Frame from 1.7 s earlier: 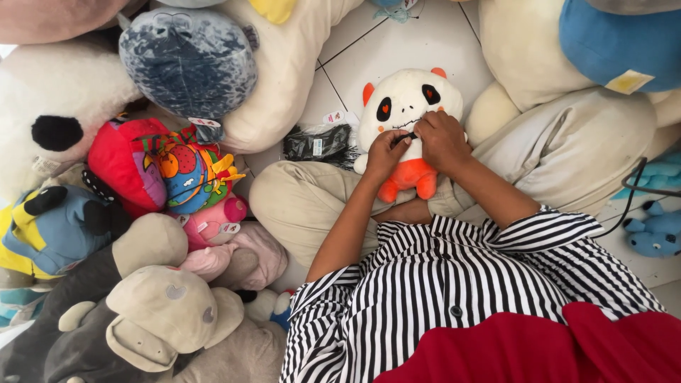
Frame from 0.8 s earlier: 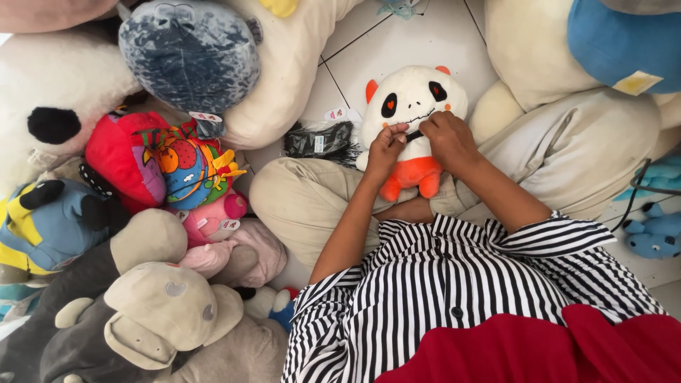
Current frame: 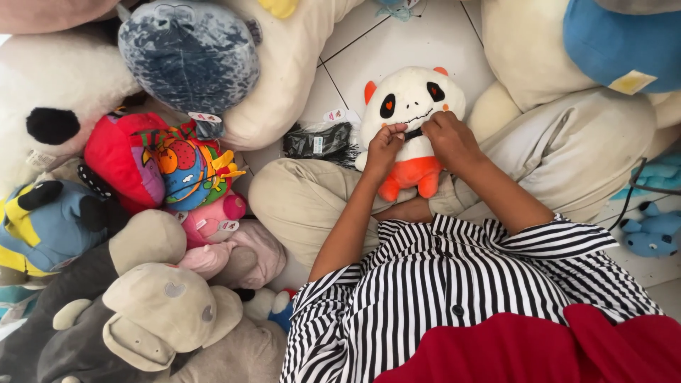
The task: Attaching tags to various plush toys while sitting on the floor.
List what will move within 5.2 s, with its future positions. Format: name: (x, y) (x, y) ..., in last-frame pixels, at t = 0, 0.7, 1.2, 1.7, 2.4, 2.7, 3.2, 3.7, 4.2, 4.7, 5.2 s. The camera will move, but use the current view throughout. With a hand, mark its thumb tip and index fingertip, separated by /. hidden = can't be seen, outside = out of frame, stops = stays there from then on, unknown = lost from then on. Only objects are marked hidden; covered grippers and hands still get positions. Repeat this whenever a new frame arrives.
small white hang tag with black loop: hidden hidden hidden hidden hidden hidden (436, 134) (418, 122) (417, 125) stops
left hand: (401, 136)/(405, 124) (403, 137)/(406, 125) (406, 143)/(404, 137) (404, 137)/(400, 135) (392, 140)/(388, 140) (410, 134)/(407, 130) (413, 128)/(416, 122) (411, 131)/(409, 115) stops
right hand: (429, 130)/(427, 131) (421, 128)/(420, 133) (417, 134)/(420, 134) (429, 133)/(425, 126) (426, 130)/(425, 124) (416, 126)/(429, 125) (430, 111)/(437, 130) (426, 122)/(425, 117) (424, 121)/(417, 115) stops

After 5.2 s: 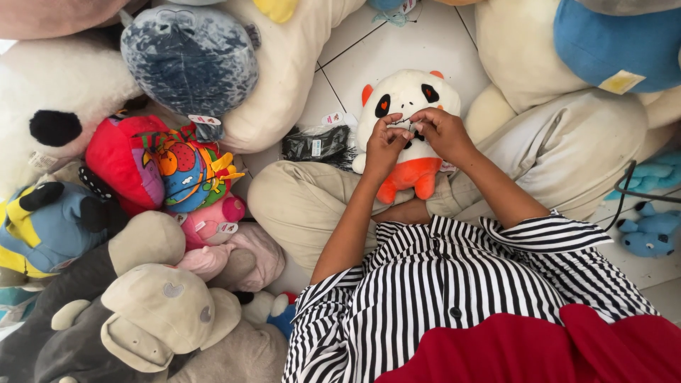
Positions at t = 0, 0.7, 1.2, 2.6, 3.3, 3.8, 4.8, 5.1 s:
white and orange panda plush: (409, 130) (408, 130) (409, 130) (409, 130) (411, 118) (412, 101) outside outside
small white hang tag with black loop: (412, 129) (411, 129) (411, 129) (436, 141) (432, 128) (420, 162) hidden hidden
left hand: (408, 135)/(401, 114) (408, 135)/(401, 114) (409, 137)/(402, 117) (399, 133)/(393, 121) (389, 143)/(371, 118) (381, 118)/(372, 101) outside outside
right hand: (420, 125)/(413, 121) (418, 125)/(411, 125) (413, 126)/(413, 128) (436, 102)/(429, 102) (442, 109)/(459, 81) (446, 97)/(459, 66) outside (391, 25)/outside

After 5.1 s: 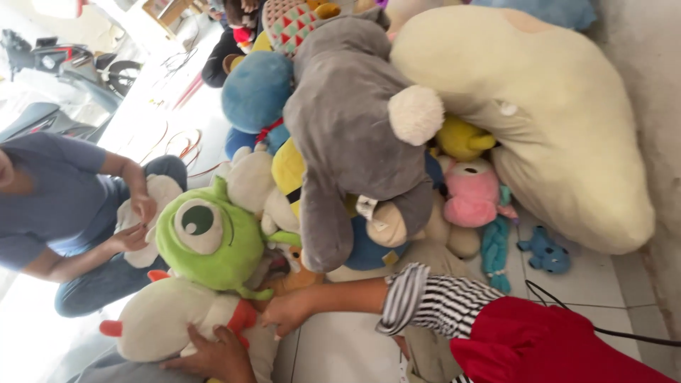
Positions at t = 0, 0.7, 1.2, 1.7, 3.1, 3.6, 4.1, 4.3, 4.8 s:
large cream plush pillow: (537, 112) (508, 92) (513, 116) (511, 109) (506, 138) stops
gray rabbit plush with white pompom tail: (356, 133) (356, 133) (356, 133) (356, 133) (359, 158) (320, 204) (268, 267) (260, 286) (313, 292)
left hand: (218, 326)/(191, 326) (422, 76)/(413, 44) (481, 70)/(469, 50) (459, 97)/(452, 76) (424, 229)/(428, 227) (363, 269)/(332, 263) (305, 335)/(277, 338) (331, 351)/(307, 356) (363, 360)/(357, 353)
right hand: (278, 339)/(266, 329) (479, 49)/(494, 22) (470, 118)/(482, 116) (489, 91)/(501, 93) (370, 134)/(370, 101) unknown

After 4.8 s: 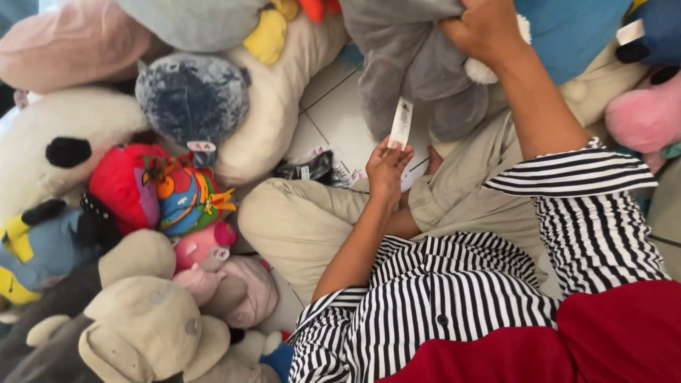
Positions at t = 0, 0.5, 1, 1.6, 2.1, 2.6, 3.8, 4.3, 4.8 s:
gray rabbit plush with white pompom tail: (420, 43) (416, 54) (405, 30) (414, 54) (415, 57) (413, 61) (415, 71) (413, 58) (409, 56)
left hand: (397, 144)/(392, 137) (396, 134)/(396, 134) (383, 131)/(380, 149) (398, 135)/(397, 137) (400, 131)/(390, 121) (399, 132)/(399, 130) (399, 127)/(400, 127) (410, 123)/(413, 120) (406, 119)/(410, 124)

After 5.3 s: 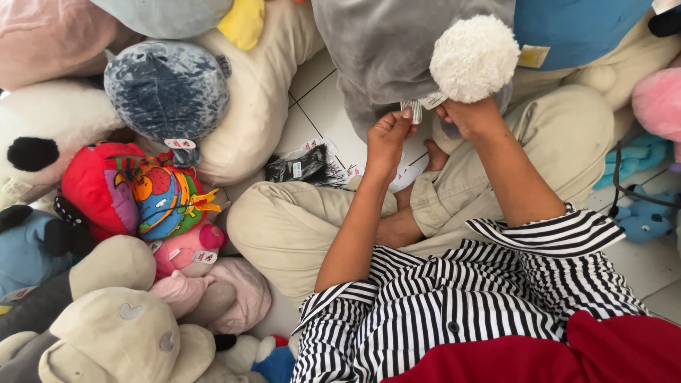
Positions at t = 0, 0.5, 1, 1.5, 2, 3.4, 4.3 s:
gray rabbit plush with white pompom tail: (410, 43) (416, 50) (409, 17) outside (408, 9) (395, 47) (422, 79)
left hand: (408, 111)/(414, 118) (409, 120)/(409, 119) (376, 115)/(379, 108) (373, 60)/(324, 44) (342, 90)/(338, 44) (349, 115)/(343, 106) (368, 121)/(376, 113)
right hand: (424, 98)/(426, 106) (409, 128)/(411, 133) (436, 152)/(425, 152) (387, 73)/outside (351, 139)/(333, 96) (393, 131)/(383, 125) (503, 84)/(517, 89)

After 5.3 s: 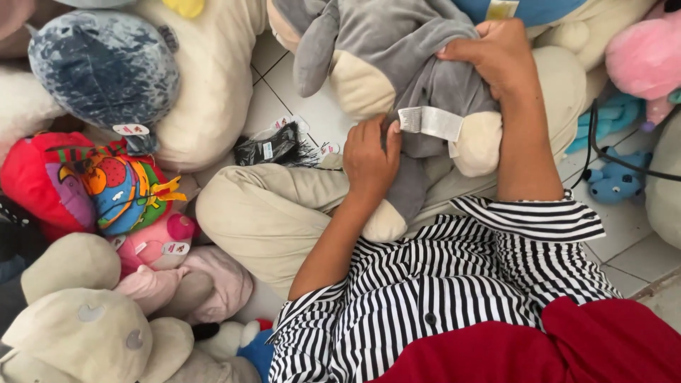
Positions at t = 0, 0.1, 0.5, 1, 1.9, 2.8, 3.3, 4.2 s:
gray rabbit plush with white pompom tail: (404, 59) (398, 61) (396, 65) (403, 69) (400, 69) stops
left hand: (394, 125)/(384, 118) (394, 132)/(399, 121) (412, 138)/(417, 131) (395, 136)/(394, 149) (407, 129)/(410, 128) (401, 127)/(401, 127) (400, 128)/(403, 125) (411, 136)/(404, 140)
right hand: (436, 53)/(482, 57) (431, 62)/(474, 64) (436, 78)/(486, 73) (435, 150)/(428, 121) (437, 98)/(427, 119) (427, 114)/(436, 121) (423, 126)/(428, 124) (393, 143)/(397, 114)

